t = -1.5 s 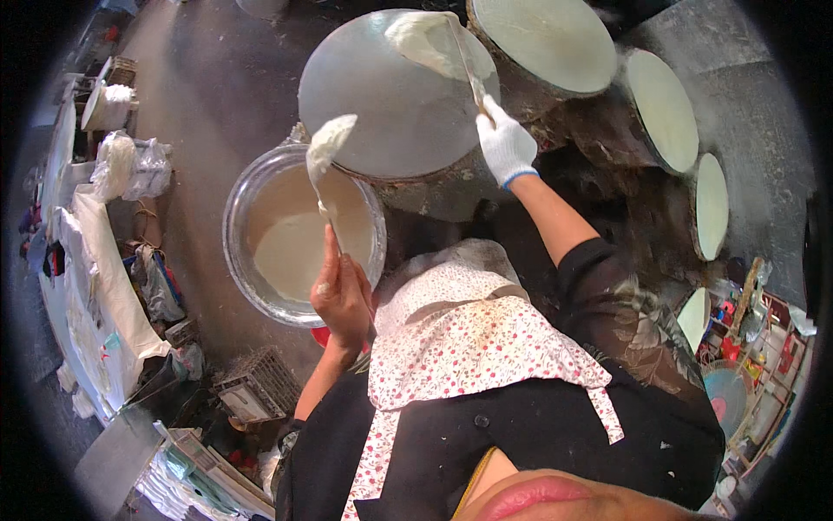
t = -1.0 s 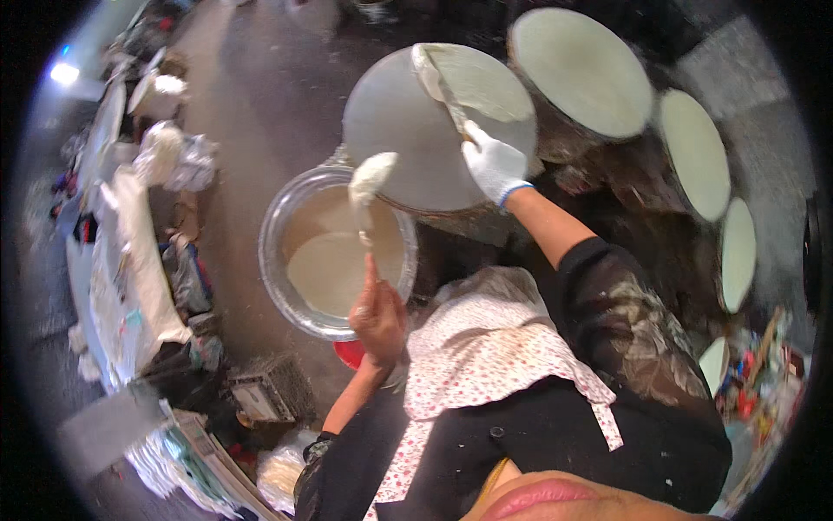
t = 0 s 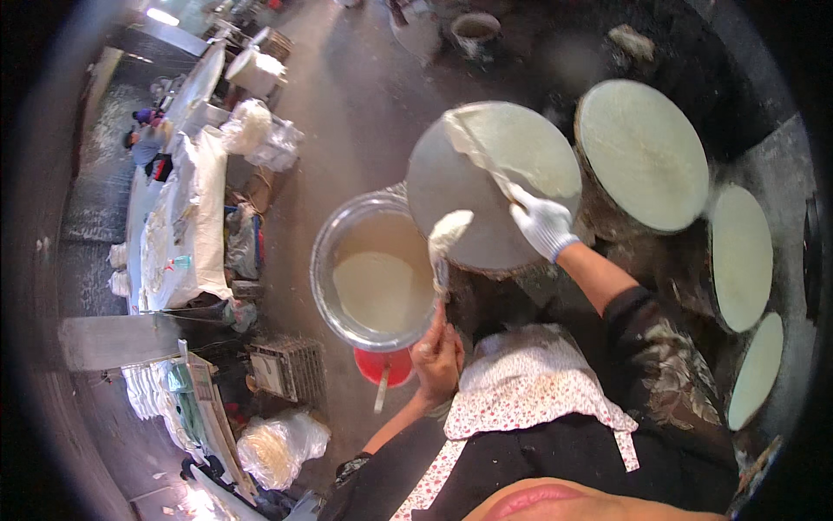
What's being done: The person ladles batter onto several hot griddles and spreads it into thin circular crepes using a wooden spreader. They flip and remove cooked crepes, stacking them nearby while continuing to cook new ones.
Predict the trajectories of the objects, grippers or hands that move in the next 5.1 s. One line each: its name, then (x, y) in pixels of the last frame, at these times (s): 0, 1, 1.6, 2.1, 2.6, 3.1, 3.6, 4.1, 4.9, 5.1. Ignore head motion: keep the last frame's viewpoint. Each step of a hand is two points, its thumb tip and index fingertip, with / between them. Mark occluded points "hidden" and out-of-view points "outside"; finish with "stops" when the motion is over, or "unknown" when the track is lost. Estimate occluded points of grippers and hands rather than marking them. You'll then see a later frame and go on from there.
metal ladle with wooden handle: (440, 287) (438, 300) (441, 305) (408, 288) (418, 257) (367, 302) (319, 337) (351, 334) (372, 336) (381, 339)
long flat wooden spreader: (485, 159) (501, 149) (477, 203) (468, 159) (487, 198) (521, 206) (474, 243) (485, 231) (494, 251) (529, 232)
left hand: (449, 329)/(440, 299) (455, 341)/(441, 311) (455, 341)/(442, 315) (425, 312)/(410, 287) (431, 282)/(420, 259) (382, 336)/(365, 303) (330, 366)/(316, 337) (353, 365)/(364, 351) (383, 362)/(394, 362) (396, 367)/(408, 367)
right hand: (528, 209)/(522, 191) (536, 191)/(531, 174) (525, 221)/(514, 209) (519, 199)/(511, 185) (543, 222)/(532, 208) (557, 291)/(559, 259) (475, 292)/(480, 261) (479, 293)/(485, 268) (520, 310)/(516, 291) (538, 293)/(539, 273)

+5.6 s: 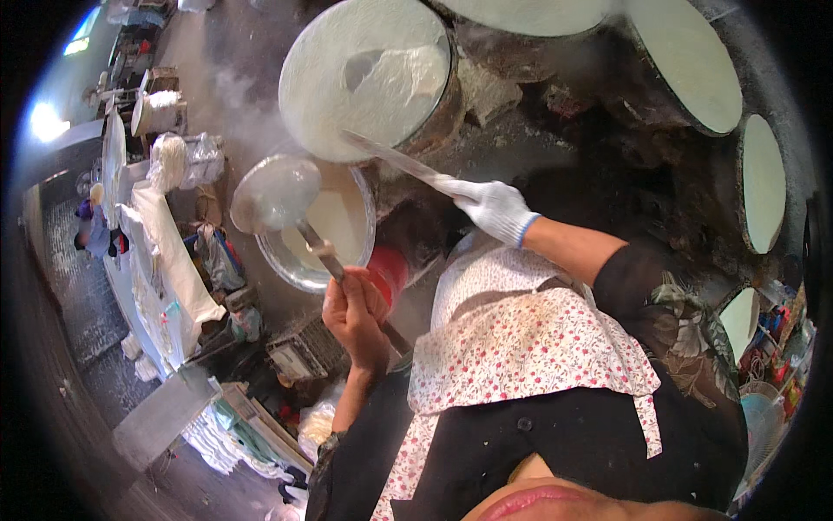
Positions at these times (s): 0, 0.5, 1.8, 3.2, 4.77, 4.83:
metal ladle with wooden handle: (321, 250) (327, 230) (318, 268) (285, 198) (327, 162) (326, 159)
long flat wooden spreader: (401, 160) (455, 88) (384, 92) (382, 103) (452, 36) (448, 18)
left hand: (347, 274)/(363, 272) (349, 256)/(365, 256) (332, 289)/(344, 285) (278, 213)/(290, 188) (310, 193)/(341, 164) (309, 191)/(334, 168)
right hand: (463, 196)/(442, 176) (483, 151)/(483, 124) (428, 137)/(425, 119) (416, 133)/(414, 106) (474, 84)/(472, 65) (479, 86)/(482, 67)

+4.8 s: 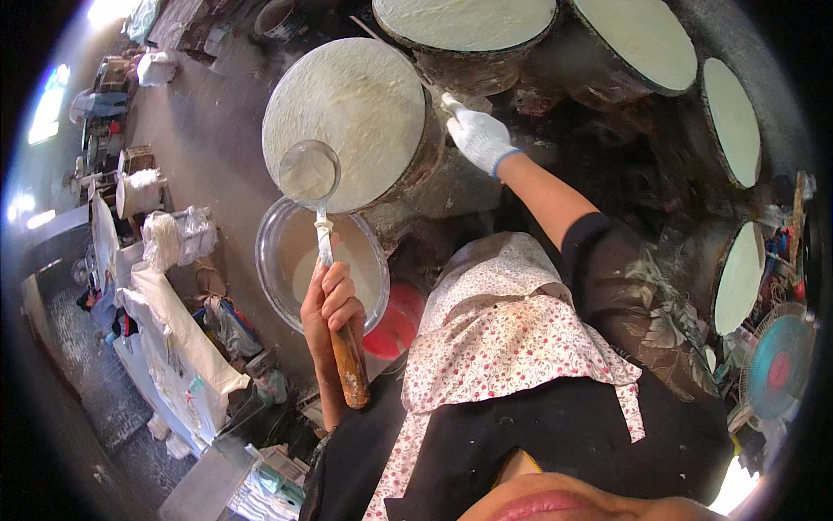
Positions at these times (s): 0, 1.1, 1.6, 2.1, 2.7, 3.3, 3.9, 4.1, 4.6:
metal ladle with wooden handle: (324, 234) (661, 212) (712, 241) (711, 208) (727, 219) (728, 217) (692, 227) (702, 243) (708, 307)
long flat wooden spreader: (404, 61) (701, 253) (721, 282) (708, 244) (751, 237) (768, 278) (722, 366) (706, 388) (717, 364)
thin round crepe: (739, 277) (739, 277) (739, 277) (739, 277) (739, 277) (741, 257) (706, 315) (673, 329) (679, 316)
left hand: (315, 268)/(334, 242) (651, 214)/(659, 218) (711, 241)/(709, 242) (711, 205)/(708, 209) (729, 225)/(722, 221) (731, 223)/(723, 218) (691, 233)/(686, 226) (700, 250)/(694, 244) (707, 313)/(703, 306)
right hand: (449, 123)/(446, 103) (677, 292)/(671, 281) (709, 294)/(701, 290) (684, 287)/(701, 281) (747, 272)/(755, 267) (768, 276)/(771, 271) (726, 376)/(729, 374) (685, 385)/(686, 387) (703, 374)/(706, 374)

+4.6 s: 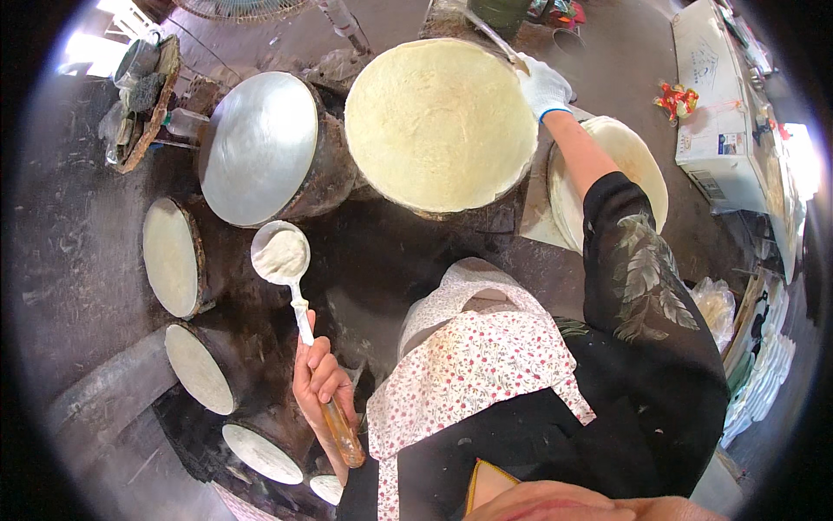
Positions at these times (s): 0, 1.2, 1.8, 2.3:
metal ladle with wooden handle: (302, 315) (360, 378) (378, 357) (364, 348)
long flat wooden spreader: (496, 39) hidden (533, 175) (500, 175)
thin round crepe: (441, 125) (631, 125) (572, 144) (572, 144)
left hand: (297, 345)/(308, 313) (358, 401)/(365, 373) (380, 387)/(379, 352) (367, 375)/(368, 345)
right hand: (515, 70)/(518, 57) (708, 117)/(708, 78) (581, 209)/(590, 206) (555, 204)/(560, 196)

